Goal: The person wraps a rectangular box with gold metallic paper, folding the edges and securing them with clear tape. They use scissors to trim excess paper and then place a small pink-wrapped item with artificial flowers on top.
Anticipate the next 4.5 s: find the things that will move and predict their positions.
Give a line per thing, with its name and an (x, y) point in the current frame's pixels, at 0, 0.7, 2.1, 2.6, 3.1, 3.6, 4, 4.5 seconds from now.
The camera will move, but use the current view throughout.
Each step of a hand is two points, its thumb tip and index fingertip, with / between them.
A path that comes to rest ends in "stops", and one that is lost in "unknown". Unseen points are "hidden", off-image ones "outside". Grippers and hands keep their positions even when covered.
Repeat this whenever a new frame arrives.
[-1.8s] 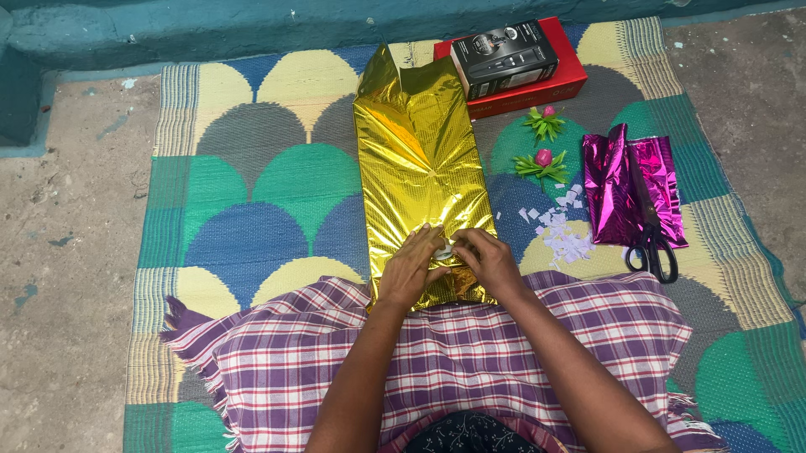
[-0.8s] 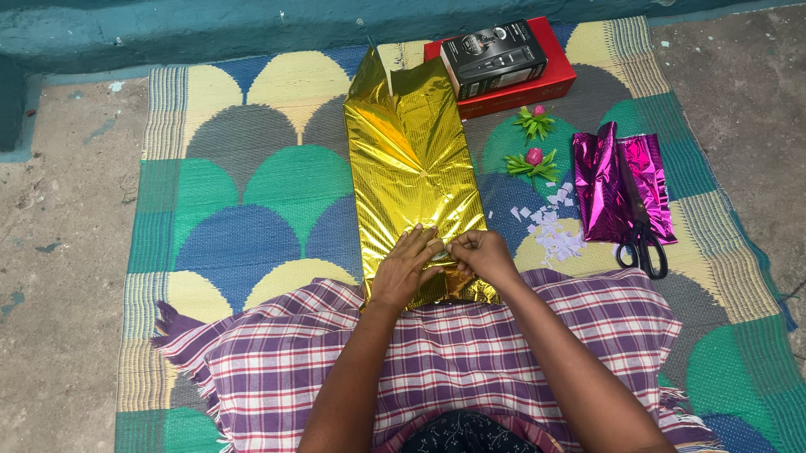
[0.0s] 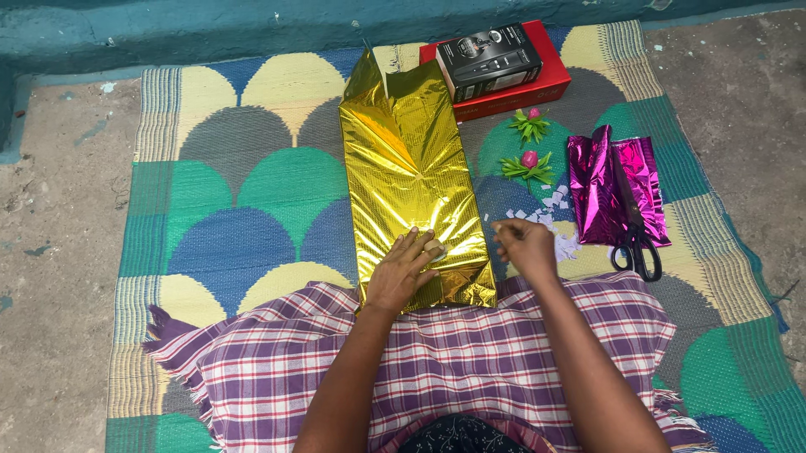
large black-handled scissors: (632, 218) (630, 215) (561, 341) (510, 350) (500, 340) (496, 337) (496, 338) (504, 344)
right hand: (501, 230)/(496, 228) (601, 257)/(653, 243) (597, 379)/(577, 392) (521, 394)/(530, 400) (508, 396)/(527, 401) (498, 394)/(520, 398) (499, 392)/(521, 388) (525, 379)/(521, 401)

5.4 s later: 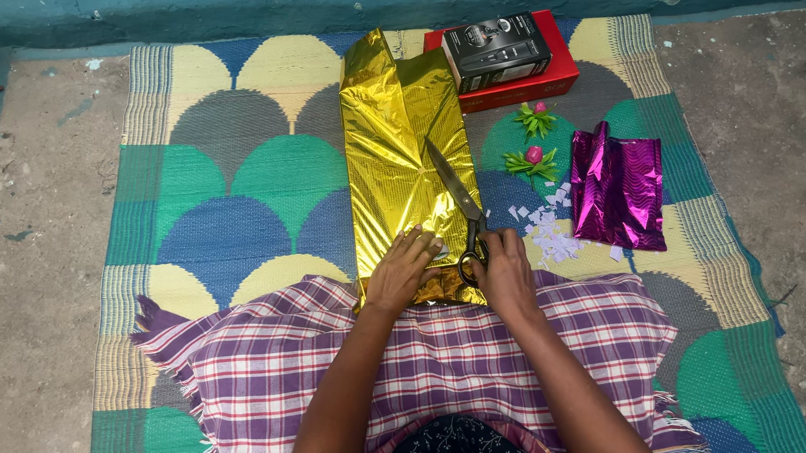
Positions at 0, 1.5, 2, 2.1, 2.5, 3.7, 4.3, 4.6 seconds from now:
large black-handled scissors: (471, 211) (471, 212) (473, 211) (473, 211) (513, 263) (506, 332) stops
right hand: (474, 262)/(485, 236) (453, 241)/(460, 252) (484, 262)/(501, 242) (475, 266)/(493, 238) (525, 289)/(524, 301) (511, 396)/(535, 391) stops

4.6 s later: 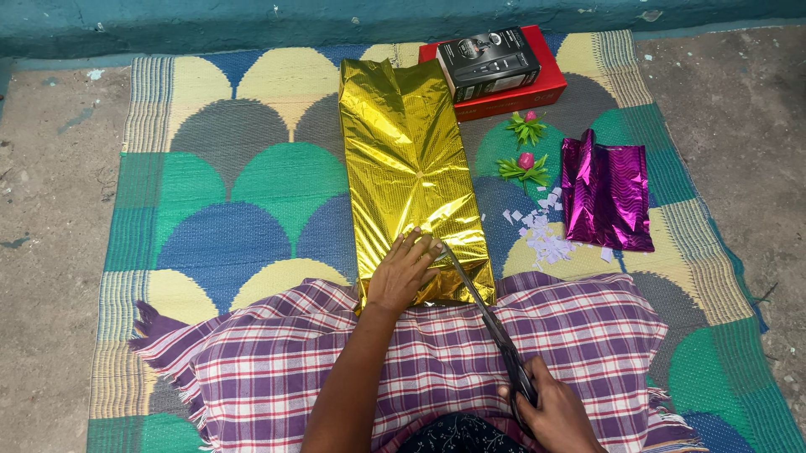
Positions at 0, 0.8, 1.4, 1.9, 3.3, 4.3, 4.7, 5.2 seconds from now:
large black-handled scissors: (499, 332) (499, 332) (510, 322) (489, 234) (465, 208) stops
small roll of clear tape: (437, 250) (437, 250) (439, 250) (438, 249) (503, 211) hidden hidden (486, 200)
left hand: (439, 272)/(440, 243) (440, 272)/(440, 243) (439, 272)/(440, 243) (439, 272)/(440, 242) (439, 270)/(439, 234) (441, 276)/(433, 239) (443, 275)/(434, 237) (443, 270)/(427, 228)
right hand: (502, 387)/(524, 388) (502, 388)/(527, 390) (510, 374)/(531, 369) (489, 276)/(514, 263) (507, 215)/(513, 206) (429, 152)/(435, 151) (432, 149)/(436, 153) (459, 243)/(451, 246)

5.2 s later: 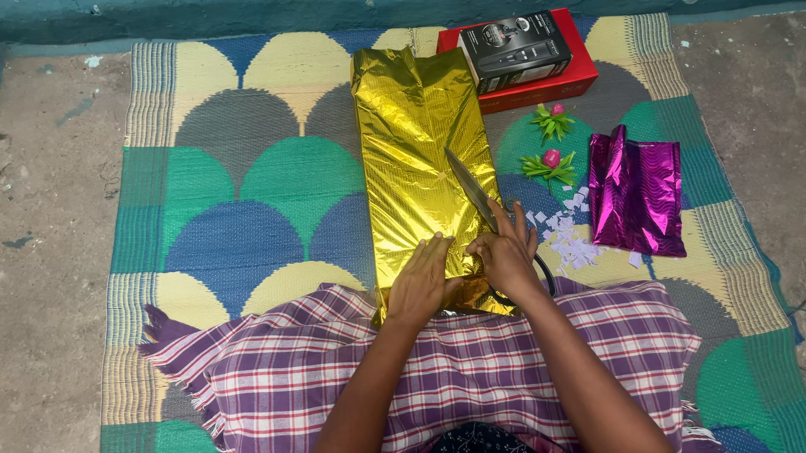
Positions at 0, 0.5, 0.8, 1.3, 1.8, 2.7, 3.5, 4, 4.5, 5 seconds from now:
left hand: (465, 281)/(448, 237) (462, 281)/(448, 238) (463, 279)/(449, 238) (464, 280)/(451, 245) (462, 279)/(465, 261) (442, 276)/(456, 272) (462, 281)/(447, 251) (462, 279)/(448, 243) (462, 278)/(450, 246) (450, 258)/(439, 226)
right hand: (481, 252)/(473, 254) (483, 273)/(468, 267) (485, 276)/(469, 272) (483, 275)/(471, 272) (484, 274)/(474, 269) (492, 272)/(481, 262) (504, 281)/(472, 268) (502, 281)/(466, 261) (514, 272)/(480, 246) (498, 233)/(512, 208)

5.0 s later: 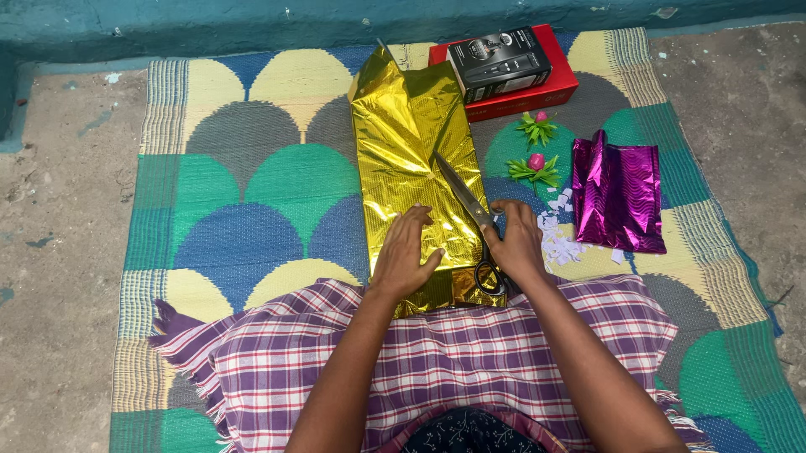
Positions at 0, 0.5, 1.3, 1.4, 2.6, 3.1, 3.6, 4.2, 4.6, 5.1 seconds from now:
large black-handled scissors: (484, 223) (480, 222) (480, 207) (471, 208) (474, 208) (476, 216) stops
small roll of clear tape: hidden hidden hidden hidden (493, 197) (498, 203) (573, 251) (571, 240) (572, 219) (566, 225)
folded pink foil wrapping paper: (617, 195) (617, 195) (617, 195) (617, 195) (617, 195) (617, 195) (586, 204) (596, 223) (599, 213) (598, 206)
left hand: (438, 250)/(428, 220) (399, 185)/(398, 166) (415, 177)/(410, 154) (414, 176)/(410, 154) (461, 190)/(469, 171) (507, 200)/(501, 195) (566, 255)/(576, 230) (570, 239)/(567, 227) (573, 215)/(577, 209) (565, 221)/(563, 211)
right hand: (485, 228)/(497, 204) (478, 228)/(487, 206) (479, 212)/(491, 193) (467, 211)/(476, 190) (502, 198)/(503, 195) (581, 244)/(580, 240) (588, 226)/(598, 197) (612, 219)/(639, 202) (623, 201)/(650, 193) (548, 140)/(567, 104)

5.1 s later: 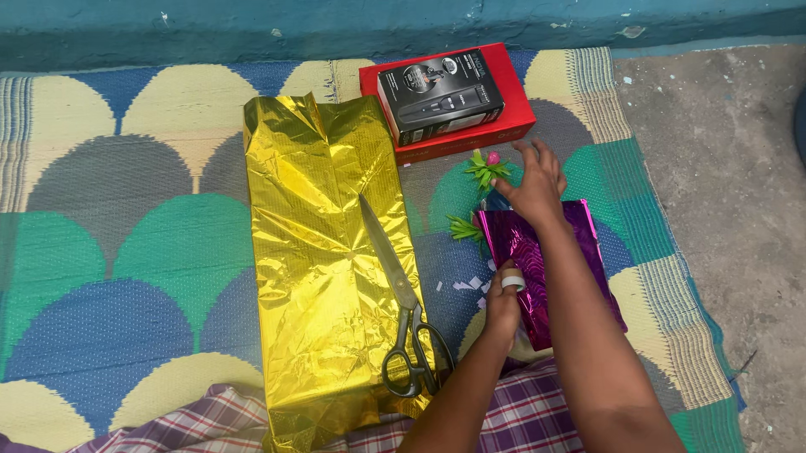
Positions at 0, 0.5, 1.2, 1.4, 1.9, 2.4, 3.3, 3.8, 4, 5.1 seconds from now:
small roll of clear tape: (513, 282) (514, 264) (545, 268) (525, 249) (429, 188) (460, 199) (470, 225) (421, 260) (421, 279) (405, 307)
folded pink foil wrapping paper: (548, 268) (553, 265) (580, 266) (561, 245) (474, 196) (512, 204) (502, 256) (505, 264) stops
pink artificial flower with green leaves: (466, 228) (466, 228) (466, 228) (466, 228) (522, 217) (573, 207) (491, 229) (501, 229) (503, 229) (516, 273)
left hand: (512, 278)/(511, 262) (516, 263)/(528, 251) (550, 258)/(566, 255) (534, 241)/(553, 236) (437, 178)/(458, 177) (466, 187)/(488, 187) (469, 222)/(470, 218) (426, 260)/(430, 246) (415, 286)/(423, 263) (402, 328)/(407, 310)
right hand: (495, 185)/(519, 144) (592, 251)/(613, 253) (605, 250)/(599, 232) (573, 232)/(573, 208) (494, 219)/(494, 195) (564, 215)/(578, 198) (486, 250)/(499, 210) (520, 233)/(535, 201) (510, 236)/(521, 208) (420, 299)/(412, 291)

